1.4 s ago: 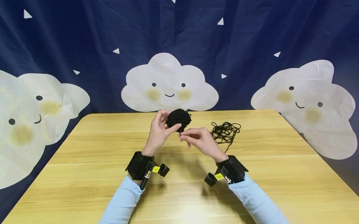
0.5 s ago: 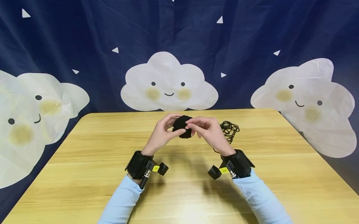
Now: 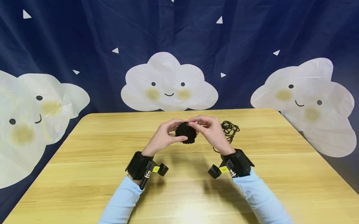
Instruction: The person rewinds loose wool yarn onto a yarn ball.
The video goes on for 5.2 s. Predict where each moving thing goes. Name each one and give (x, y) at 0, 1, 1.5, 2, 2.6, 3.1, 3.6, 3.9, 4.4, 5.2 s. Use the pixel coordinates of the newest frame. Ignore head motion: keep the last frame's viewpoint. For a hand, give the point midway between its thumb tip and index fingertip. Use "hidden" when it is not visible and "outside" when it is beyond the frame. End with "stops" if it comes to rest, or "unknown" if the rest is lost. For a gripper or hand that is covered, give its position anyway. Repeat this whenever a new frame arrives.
black yarn ball: (186, 133) (188, 129) (185, 122) (183, 119) (179, 119) (185, 126) (191, 134) (188, 128) (179, 124) (179, 122)
left hand: (187, 130) (185, 129) (182, 122) (181, 120) (178, 115) (185, 123) (190, 132) (187, 125) (177, 119) (176, 120)
right hand: (189, 123) (191, 130) (182, 134) (178, 137) (183, 131) (192, 119) (191, 120) (192, 124) (192, 122) (178, 137)

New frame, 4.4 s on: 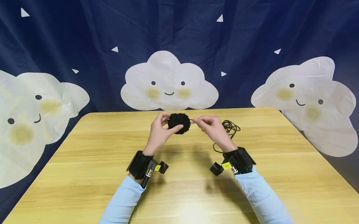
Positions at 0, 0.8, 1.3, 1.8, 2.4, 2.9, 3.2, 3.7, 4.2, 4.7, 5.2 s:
black yarn ball: (179, 123) (179, 122) (183, 126) (186, 136) (182, 131) (179, 123) (182, 124) (186, 134) (186, 139) (183, 134) (178, 125)
loose black yarn strand: (229, 129) (223, 133) (223, 132) (228, 132) (228, 139) (221, 135) (218, 136) (220, 134) (208, 142) (202, 140) (210, 142)
left hand: (177, 119) (176, 119) (179, 121) (187, 130) (182, 126) (177, 118) (180, 120) (185, 131) (186, 134) (182, 129) (178, 119)
right hand: (192, 122) (178, 137) (185, 139) (191, 123) (188, 122) (182, 134) (181, 141) (189, 131) (188, 123) (190, 119) (184, 129)

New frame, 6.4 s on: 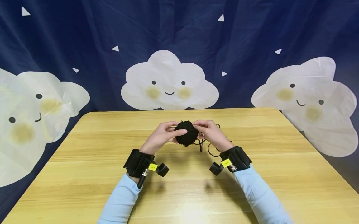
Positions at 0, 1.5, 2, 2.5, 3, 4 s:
black yarn ball: (186, 133) (181, 124) (182, 124) (185, 127) (187, 134) (179, 124)
loose black yarn strand: (206, 143) (219, 136) (217, 136) (218, 135) (212, 144) (222, 137)
left hand: (185, 130) (178, 121) (178, 120) (183, 123) (186, 130) (178, 123)
right hand: (191, 127) (183, 133) (180, 143) (187, 139) (194, 123) (187, 126)

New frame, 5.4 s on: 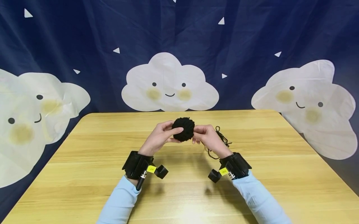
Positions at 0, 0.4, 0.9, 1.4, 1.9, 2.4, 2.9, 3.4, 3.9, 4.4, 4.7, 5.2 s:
black yarn ball: (183, 129) (187, 135) (185, 137) (179, 124) (181, 125) (179, 131) (185, 141) (190, 139) (180, 121) (178, 121) (182, 126) (189, 136)
loose black yarn strand: (221, 138) (210, 146) (209, 148) (221, 138) (218, 140) (221, 139) (205, 146) (207, 148) (220, 138) (208, 145) (211, 145) (207, 147)
left hand: (183, 128) (186, 134) (188, 135) (179, 123) (178, 121) (180, 128) (186, 138) (188, 138) (177, 120) (177, 122) (181, 122) (189, 133)
right hand: (189, 134) (191, 126) (188, 122) (183, 130) (179, 144) (189, 136) (191, 127) (189, 131) (185, 136) (185, 133) (189, 124) (193, 119)

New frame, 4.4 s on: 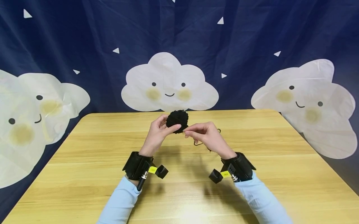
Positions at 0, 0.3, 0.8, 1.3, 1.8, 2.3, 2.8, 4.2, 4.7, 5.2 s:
black yarn ball: (177, 121) (182, 126) (189, 136) (181, 122) (176, 119) (181, 124) (187, 134) (177, 120) (180, 125) (189, 136)
loose black yarn strand: (208, 144) (210, 145) (206, 147) (203, 155) (201, 157) (197, 155) (197, 159) stops
left hand: (177, 122) (181, 122) (188, 133) (182, 121) (176, 118) (181, 121) (188, 131) (172, 117) (181, 119) (189, 133)
right hand: (184, 133) (188, 123) (192, 119) (185, 134) (176, 141) (182, 134) (192, 121) (182, 135) (189, 125) (193, 121)

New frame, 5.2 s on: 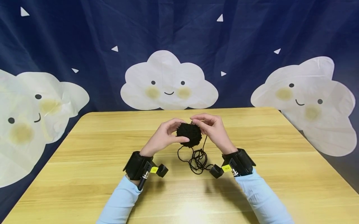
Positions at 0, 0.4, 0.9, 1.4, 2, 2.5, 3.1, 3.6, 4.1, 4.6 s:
black yarn ball: (189, 134) (188, 130) (182, 120) (181, 123) (189, 133) (189, 131) (183, 120) (180, 123) (185, 126) (190, 136)
left hand: (188, 132) (185, 128) (177, 119) (179, 120) (189, 132) (186, 130) (179, 121) (181, 118) (184, 122) (189, 133)
right hand: (192, 119) (191, 130) (181, 137) (189, 125) (195, 119) (192, 131) (182, 137) (180, 138) (192, 121) (192, 121)

